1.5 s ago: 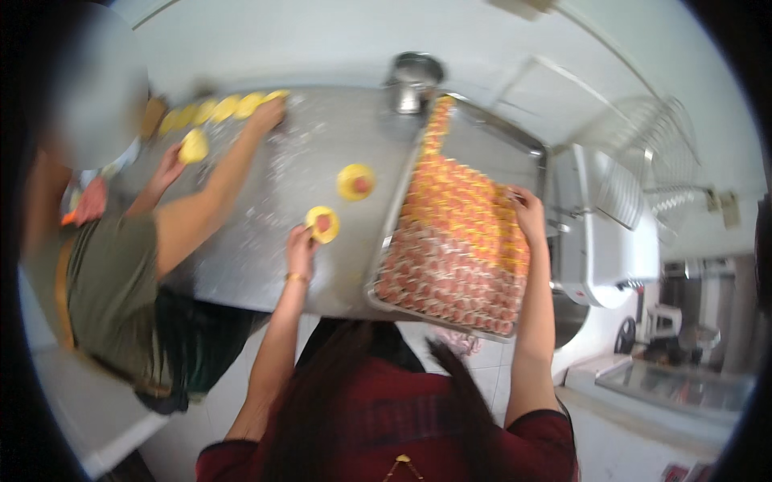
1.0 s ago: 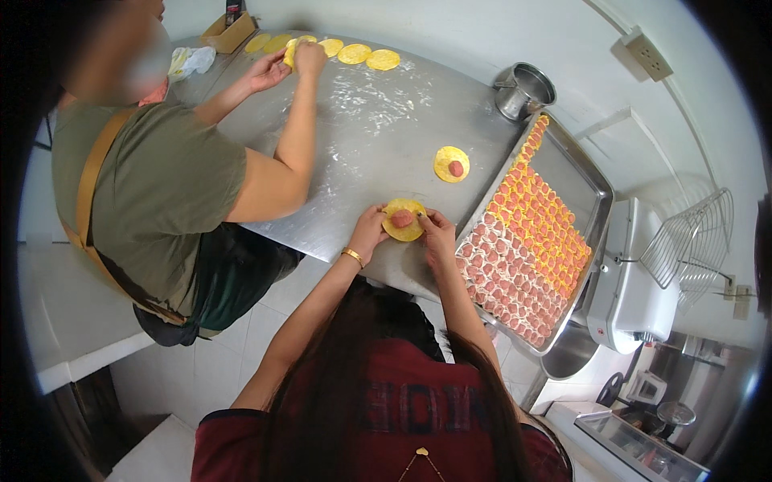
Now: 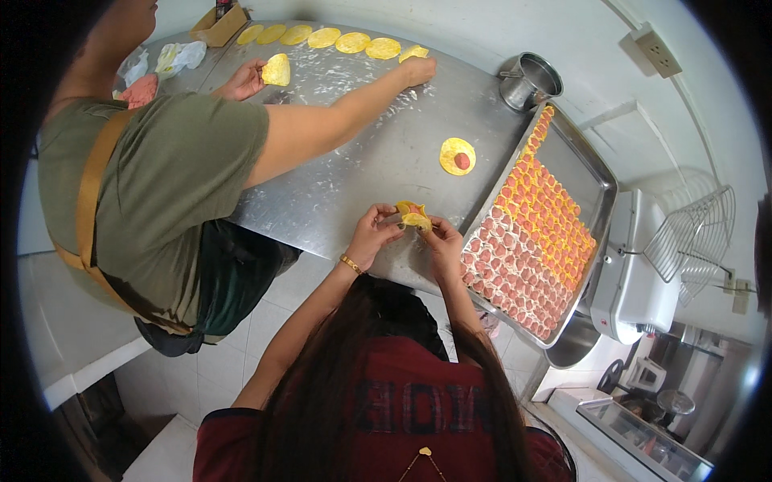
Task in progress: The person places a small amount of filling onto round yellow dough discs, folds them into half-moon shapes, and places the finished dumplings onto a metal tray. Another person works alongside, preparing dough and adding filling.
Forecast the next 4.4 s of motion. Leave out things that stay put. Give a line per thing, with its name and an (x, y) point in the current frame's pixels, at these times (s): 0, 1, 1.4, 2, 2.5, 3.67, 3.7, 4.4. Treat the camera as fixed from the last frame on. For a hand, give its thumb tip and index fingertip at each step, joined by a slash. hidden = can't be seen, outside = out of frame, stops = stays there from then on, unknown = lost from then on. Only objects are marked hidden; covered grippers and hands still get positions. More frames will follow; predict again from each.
yellow dumpling wrapper with meat filling: (413, 216) (407, 230) (405, 229) (404, 230) (406, 230) (418, 221) (419, 224) (539, 228)
left hand: (398, 224)/(395, 215) (402, 237)/(400, 222) (398, 236)/(396, 223) (400, 239)/(394, 227) (403, 240)/(398, 229) (411, 228)/(409, 216) (410, 229)/(408, 216) (431, 166)/(423, 160)
right hand: (420, 227)/(421, 217) (417, 233)/(412, 220) (412, 231)/(406, 219) (413, 237)/(406, 225) (418, 235)/(408, 220) (425, 229)/(424, 211) (426, 230)/(425, 211) (536, 237)/(544, 224)

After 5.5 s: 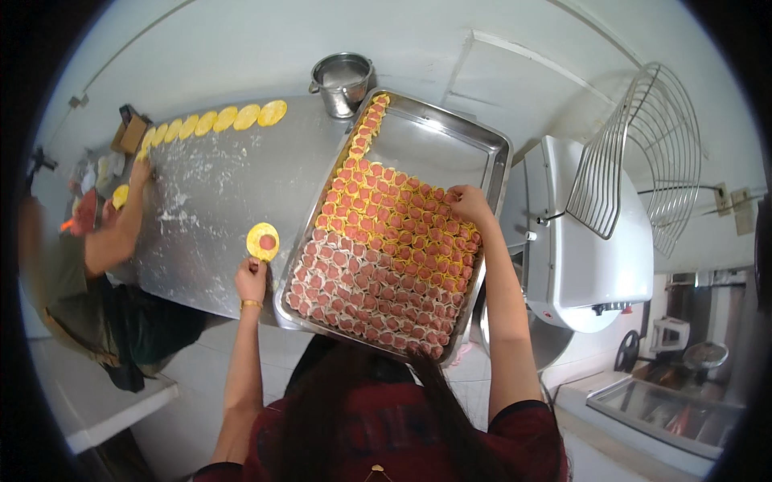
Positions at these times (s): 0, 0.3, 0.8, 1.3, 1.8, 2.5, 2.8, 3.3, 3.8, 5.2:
yellow dumpling wrapper with meat filling: (263, 241) (262, 245) (260, 250) (262, 258) (256, 256) (252, 274) (254, 272) (241, 278) (223, 274) (246, 285)
left hand: (260, 262)/(257, 264) (264, 265)/(260, 267) (264, 269)/(260, 271) (258, 272)/(254, 268) (257, 257)/(261, 252) (254, 264)/(262, 264) (254, 272)/(263, 264) (251, 282)/(253, 270) (239, 274)/(243, 272) (266, 290)/(259, 277)
right hand: (454, 202)/(449, 193) (462, 201)/(451, 193) (464, 199)/(452, 190) (468, 196)/(456, 189) (453, 185)/(450, 169) (275, 260)/(277, 259) (282, 263)/(281, 260) (268, 277)/(268, 268) (250, 277)/(249, 264) (270, 280)/(265, 274)

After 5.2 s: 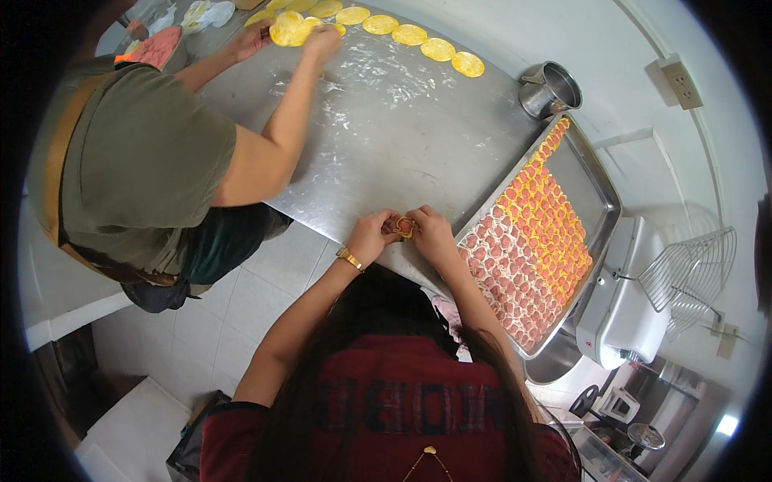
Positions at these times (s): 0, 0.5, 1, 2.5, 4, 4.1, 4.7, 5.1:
yellow dumpling wrapper with meat filling: (404, 225) (406, 227) (406, 225) (410, 227) (586, 232) (581, 230) (577, 236) (574, 236)
left hand: (399, 234)/(397, 217) (400, 236)/(394, 223) (403, 236)/(397, 222) (404, 232)/(403, 220) (379, 224)/(375, 222) stops
right hand: (415, 227)/(411, 218) (414, 228)/(410, 221) (417, 230)/(408, 216) (419, 230)/(412, 216) (587, 235)/(587, 224) (584, 233)/(583, 222) (578, 243)/(577, 228) (575, 240)/(575, 226)

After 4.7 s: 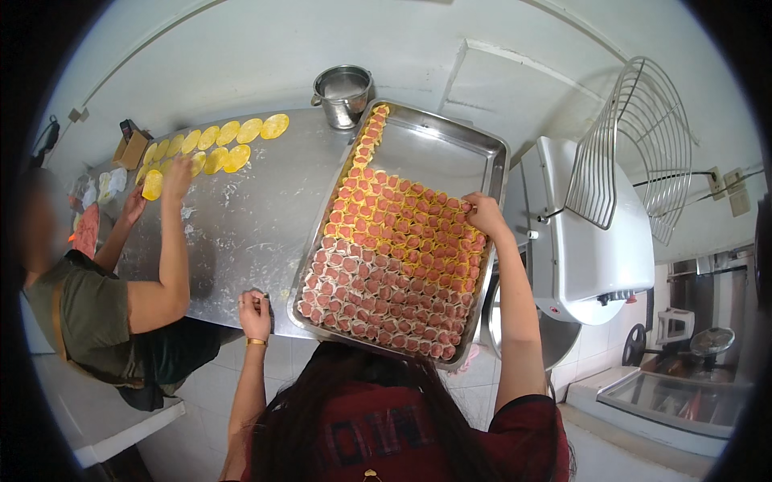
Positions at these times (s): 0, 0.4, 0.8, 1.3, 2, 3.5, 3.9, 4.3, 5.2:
metal tray of dumplings: (405, 231) (405, 231) (405, 231) (411, 226) (410, 214) (400, 221) stops
left hand: (263, 298)/(259, 299) (262, 299)/(258, 299) (262, 297)/(257, 296) (286, 288)/(288, 282) (314, 284)/(320, 273) (279, 299)/(286, 299) stops
right hand: (472, 213)/(463, 199) (472, 212)/(466, 198) (468, 210)/(463, 198) (500, 213)/(502, 204) (501, 194)/(498, 196) (431, 161)/(433, 166) (420, 160)/(419, 166) (428, 155)/(428, 161) (403, 159)/(406, 159)

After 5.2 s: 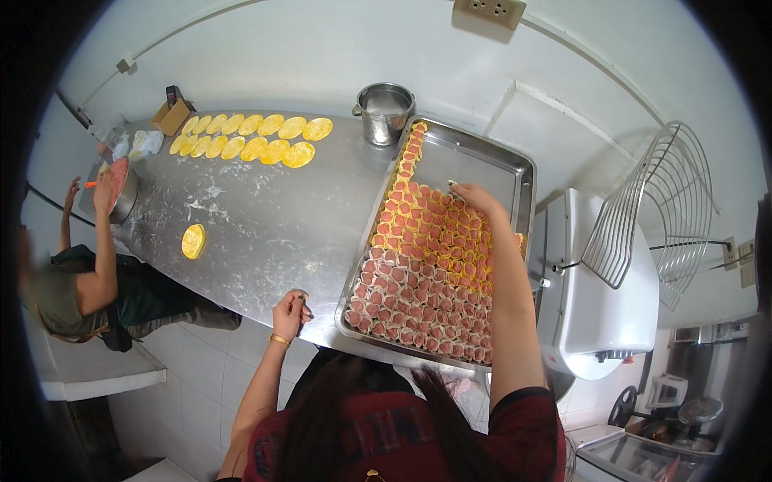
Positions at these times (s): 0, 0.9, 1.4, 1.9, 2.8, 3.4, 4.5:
stack of yellow dough discs: (193, 241) (193, 241) (193, 241) (193, 241) (216, 244) (233, 252) (218, 265)
left hand: (299, 296)/(306, 297) (302, 298)/(309, 297) (311, 297)/(317, 297) (240, 299)/(244, 292) (223, 248)/(210, 242) (240, 267)/(237, 252) (218, 274)/(217, 270)
right hand: (451, 186)/(451, 188) (494, 200)/(496, 207) (402, 217)/(398, 207) (303, 259)/(298, 247) (298, 265)/(294, 252) (239, 255)/(247, 246) (296, 187)/(291, 184)

